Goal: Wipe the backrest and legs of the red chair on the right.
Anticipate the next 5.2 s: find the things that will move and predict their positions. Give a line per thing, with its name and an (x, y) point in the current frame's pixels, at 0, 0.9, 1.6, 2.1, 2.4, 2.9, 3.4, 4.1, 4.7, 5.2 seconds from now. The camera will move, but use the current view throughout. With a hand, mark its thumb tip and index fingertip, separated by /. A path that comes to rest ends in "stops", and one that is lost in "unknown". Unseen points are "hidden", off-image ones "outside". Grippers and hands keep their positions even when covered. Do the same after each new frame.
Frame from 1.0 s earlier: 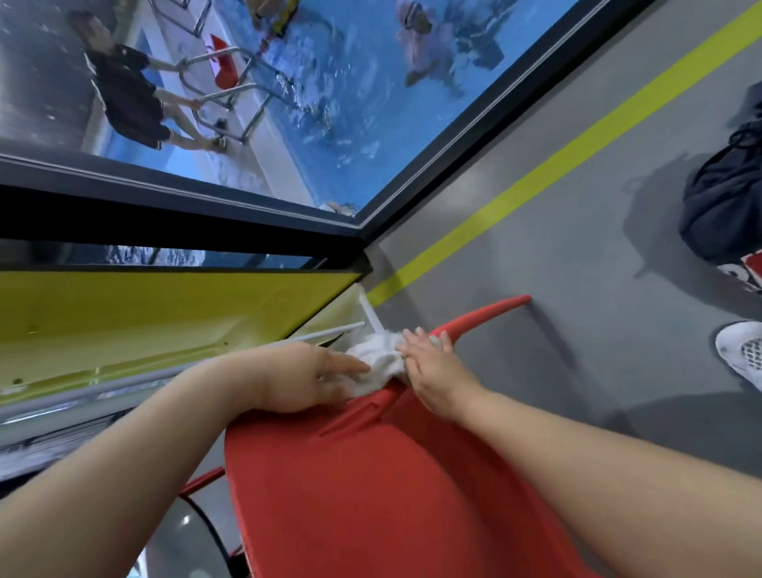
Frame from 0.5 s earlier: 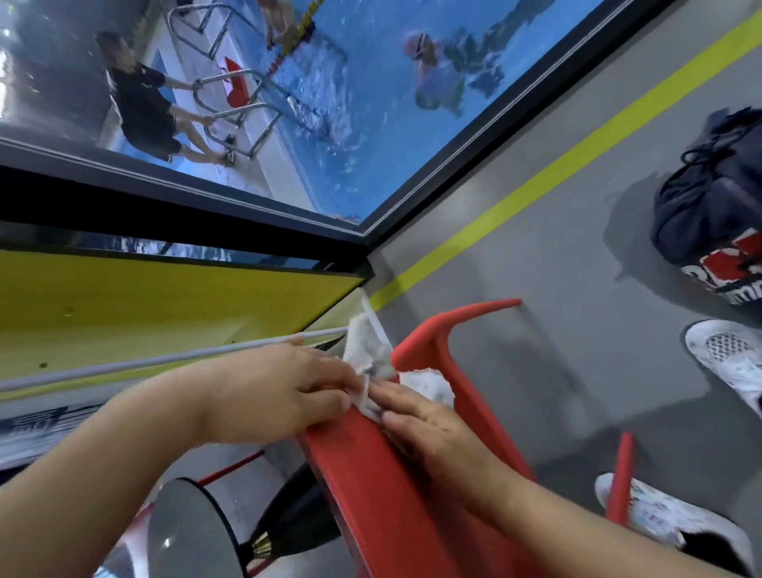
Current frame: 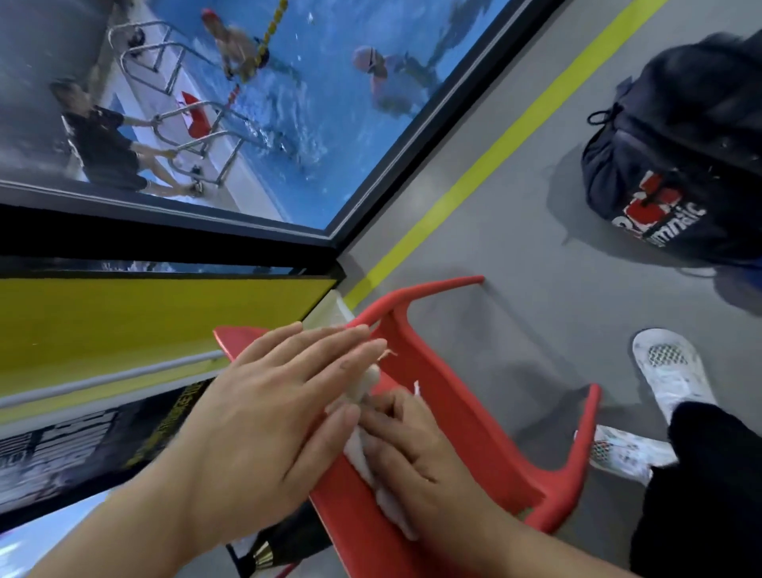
white towel: (363, 443) (409, 544) (465, 559) outside outside outside (539, 543) outside outside (290, 414)
left hand: (364, 397)/(390, 344) (434, 558)/(464, 443) outside/(568, 521) outside/(556, 574) outside outside outside outside outside outside/(189, 477)
right hand: (356, 428)/(320, 396) (394, 510)/(364, 461) (461, 519)/(438, 490) outside outside outside (553, 519)/(539, 502) outside outside (305, 455)/(256, 381)

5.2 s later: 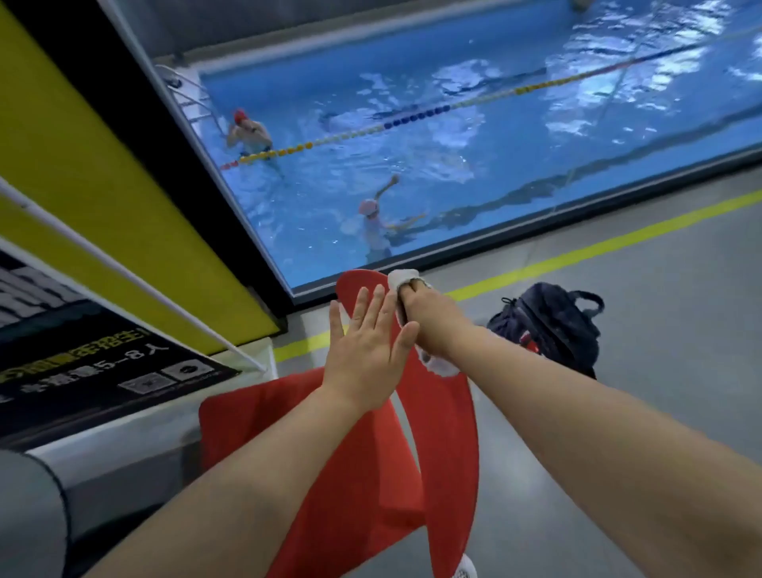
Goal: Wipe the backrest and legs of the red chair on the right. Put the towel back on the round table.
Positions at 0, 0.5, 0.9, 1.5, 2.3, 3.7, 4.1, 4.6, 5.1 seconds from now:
white towel: (411, 298) (351, 328) (111, 386) outside outside outside outside outside outside
left hand: (413, 322)/(391, 283) (333, 312)/(299, 264) (139, 382)/(112, 369) outside outside outside outside outside outside
right hand: (405, 322)/(399, 278) (350, 303)/(327, 284) (149, 387)/(25, 353) outside outside outside outside outside outside

